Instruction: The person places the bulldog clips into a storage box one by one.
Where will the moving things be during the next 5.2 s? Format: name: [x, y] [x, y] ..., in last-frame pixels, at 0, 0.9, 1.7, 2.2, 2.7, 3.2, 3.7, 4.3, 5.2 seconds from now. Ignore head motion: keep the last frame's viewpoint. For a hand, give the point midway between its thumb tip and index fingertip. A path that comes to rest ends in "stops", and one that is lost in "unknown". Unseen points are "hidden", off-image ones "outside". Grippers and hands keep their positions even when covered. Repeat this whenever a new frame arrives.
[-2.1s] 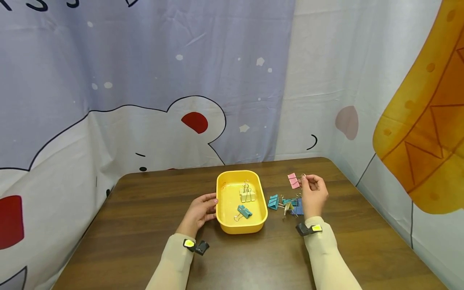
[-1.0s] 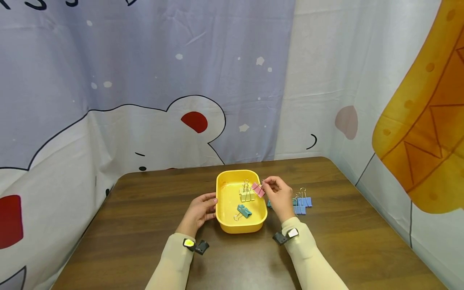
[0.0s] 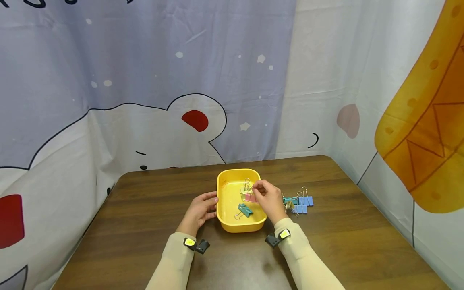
teal bulldog clip: [273, 201] [273, 201] [273, 201] [273, 201] [273, 201] [272, 201] [271, 201] [272, 201] [271, 190]
right hand: [253, 187] [271, 178] [281, 181] [280, 185] [279, 188] [278, 188] [275, 190] [275, 187] [275, 178]

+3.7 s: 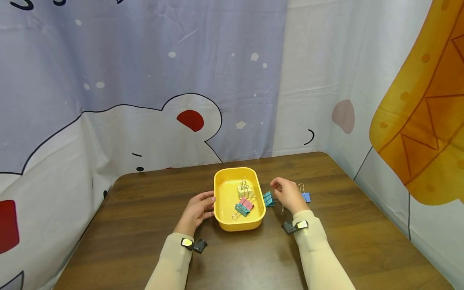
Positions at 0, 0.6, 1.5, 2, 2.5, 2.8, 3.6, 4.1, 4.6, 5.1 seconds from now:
teal bulldog clip: [268, 199] [269, 199] [268, 188] [263, 190] [255, 194] [251, 196] [250, 214] stops
right hand: [272, 188] [272, 185] [271, 176] [264, 177] [255, 180] [251, 183] [258, 181] [280, 175] [296, 176] [301, 179]

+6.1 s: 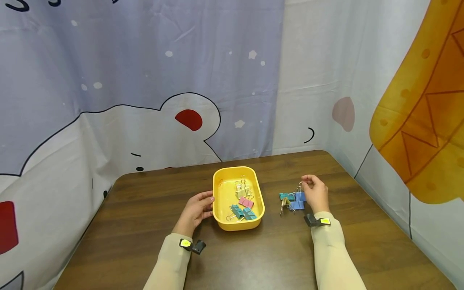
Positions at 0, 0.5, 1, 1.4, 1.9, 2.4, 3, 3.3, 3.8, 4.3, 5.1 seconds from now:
blue bulldog clip: [300, 196] [301, 189] [292, 185] [275, 187] [258, 192] [250, 196] [250, 207] stops
right hand: [302, 180] [303, 173] [293, 169] [274, 171] [256, 176] [249, 181] [260, 177] [277, 174] [293, 182] [291, 190] [295, 187]

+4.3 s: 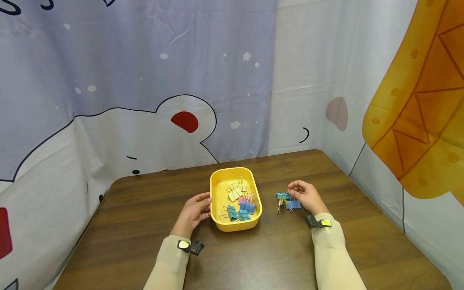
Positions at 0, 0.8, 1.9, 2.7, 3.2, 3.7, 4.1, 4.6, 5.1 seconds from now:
blue bulldog clip: [293, 205] [297, 202] [283, 191] [261, 195] [254, 198] [247, 212] stops
right hand: [288, 189] [291, 186] [279, 177] [258, 181] [250, 185] [246, 186] [254, 182] [276, 177] [286, 179]

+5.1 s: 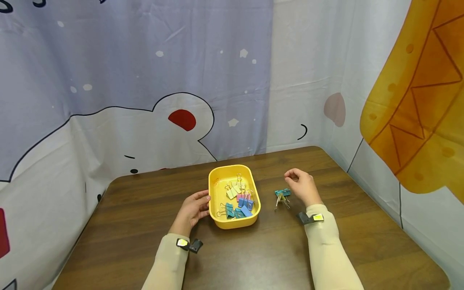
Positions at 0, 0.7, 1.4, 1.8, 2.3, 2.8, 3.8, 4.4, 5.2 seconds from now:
teal bulldog clip: [282, 193] [282, 193] [281, 193] [279, 189] [277, 182] [268, 176] [241, 186] [231, 200] [231, 200]
right hand: [284, 176] [287, 183] [284, 185] [284, 184] [282, 177] [273, 173] [245, 181] [257, 176] [276, 177]

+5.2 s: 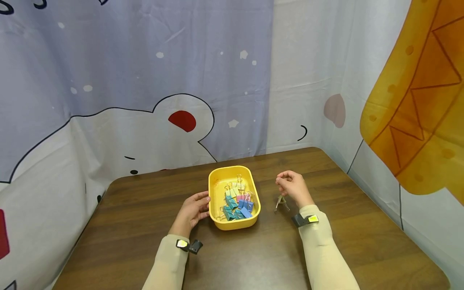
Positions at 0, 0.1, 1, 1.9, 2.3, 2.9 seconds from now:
pale yellow bulldog clip: [281, 199] [281, 199] [280, 199] [279, 196] [277, 191] [268, 182]
right hand: [276, 178] [278, 179] [277, 191] [276, 194] [274, 188] [265, 178]

